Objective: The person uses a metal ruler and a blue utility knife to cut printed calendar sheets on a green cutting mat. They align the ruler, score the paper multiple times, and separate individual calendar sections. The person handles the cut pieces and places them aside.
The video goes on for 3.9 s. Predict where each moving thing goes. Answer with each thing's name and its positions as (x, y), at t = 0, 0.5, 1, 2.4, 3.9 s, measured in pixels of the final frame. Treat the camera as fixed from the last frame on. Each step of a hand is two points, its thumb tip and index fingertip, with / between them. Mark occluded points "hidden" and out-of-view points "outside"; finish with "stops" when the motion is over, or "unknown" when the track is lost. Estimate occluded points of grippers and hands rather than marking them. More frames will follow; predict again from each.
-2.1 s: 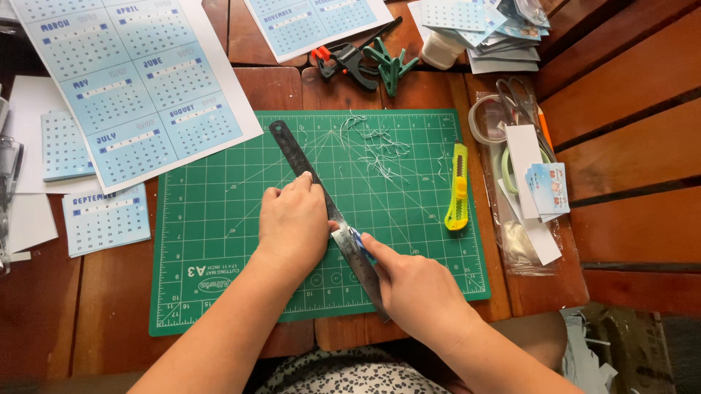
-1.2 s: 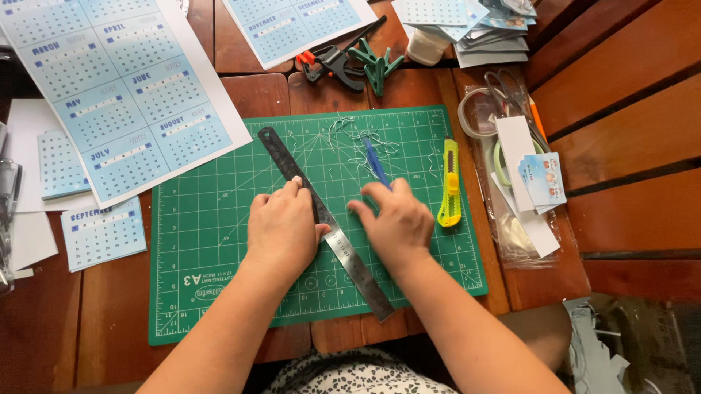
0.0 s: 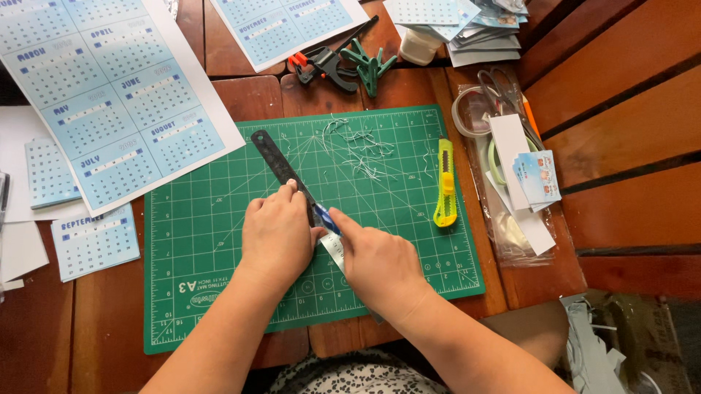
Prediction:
blue utility knife: (334, 227) (335, 225) (337, 228) (330, 219) (348, 211)
right hand: (346, 242)/(331, 210) (349, 238)/(332, 206) (347, 241)/(335, 214) (343, 235)/(327, 206) (336, 241)/(333, 226)

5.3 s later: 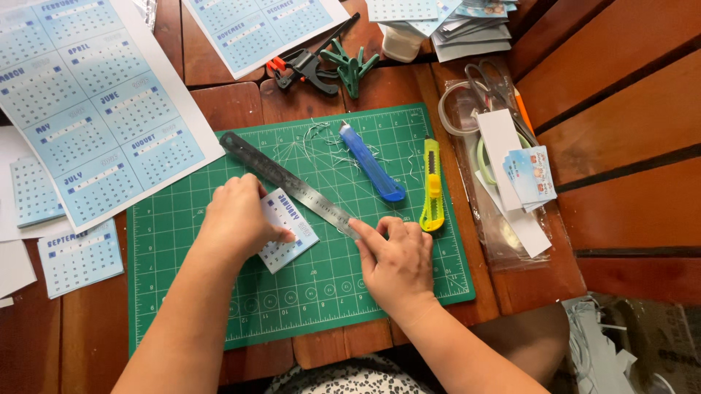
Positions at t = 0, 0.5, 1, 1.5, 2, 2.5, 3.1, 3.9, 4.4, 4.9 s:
stack of small January calendar cards: (284, 231) (284, 231) (284, 251) (284, 263) (277, 263) (283, 271) (286, 241) (283, 249) (280, 255) (266, 245)
left hand: (292, 239)/(261, 198) (297, 243)/(268, 207) (284, 250)/(281, 235) (283, 264)/(266, 229) (264, 259)/(265, 259) (265, 267)/(272, 266) (262, 245)/(248, 240) (266, 257)/(271, 250) (264, 262)/(267, 256) (256, 253)/(248, 242)
right hand: (360, 241)/(353, 225) (361, 240)/(354, 222) (351, 246)/(349, 221) (303, 248)/(294, 225) (299, 258)/(277, 258) (301, 268)/(290, 268) (285, 253)/(292, 243) (299, 250)/(301, 216) (294, 256)/(299, 226) (293, 255)/(298, 236)

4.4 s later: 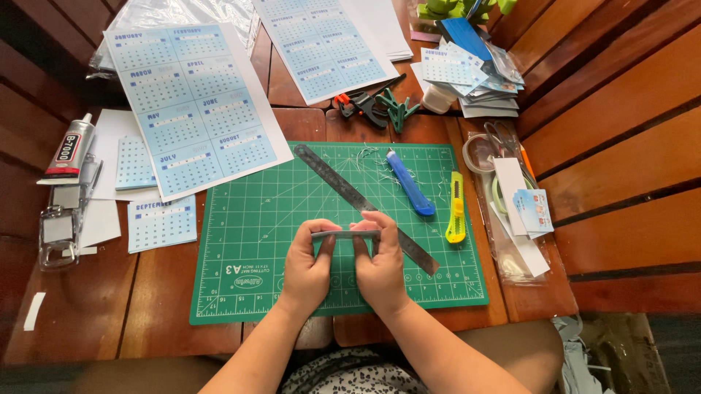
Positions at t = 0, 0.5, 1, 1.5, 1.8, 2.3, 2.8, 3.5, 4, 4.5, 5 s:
stack of small January calendar cards: (345, 233) (329, 228) (334, 252) (328, 241) (315, 238) (313, 238) (303, 239) (293, 248) (285, 241) (120, 151) (130, 158)
left hand: (331, 237)/(337, 231) (319, 234)/(316, 223) (336, 243)/(335, 234) (320, 226)/(319, 227) (308, 227)/(308, 221) (306, 228)/(305, 224) (291, 231)/(292, 225) (283, 244)/(280, 242) (269, 249)/(263, 232) (107, 157)/(103, 131) (105, 141)/(121, 138)
right hand: (352, 238)/(365, 211) (349, 240)/(355, 224) (346, 248)/(348, 204) (338, 238)/(345, 211) (347, 254)/(348, 237) (347, 256)/(354, 239) (341, 257)/(342, 246) (333, 257)/(335, 247) (328, 251)/(330, 241) (335, 258)/(332, 251) (336, 254)/(334, 248)

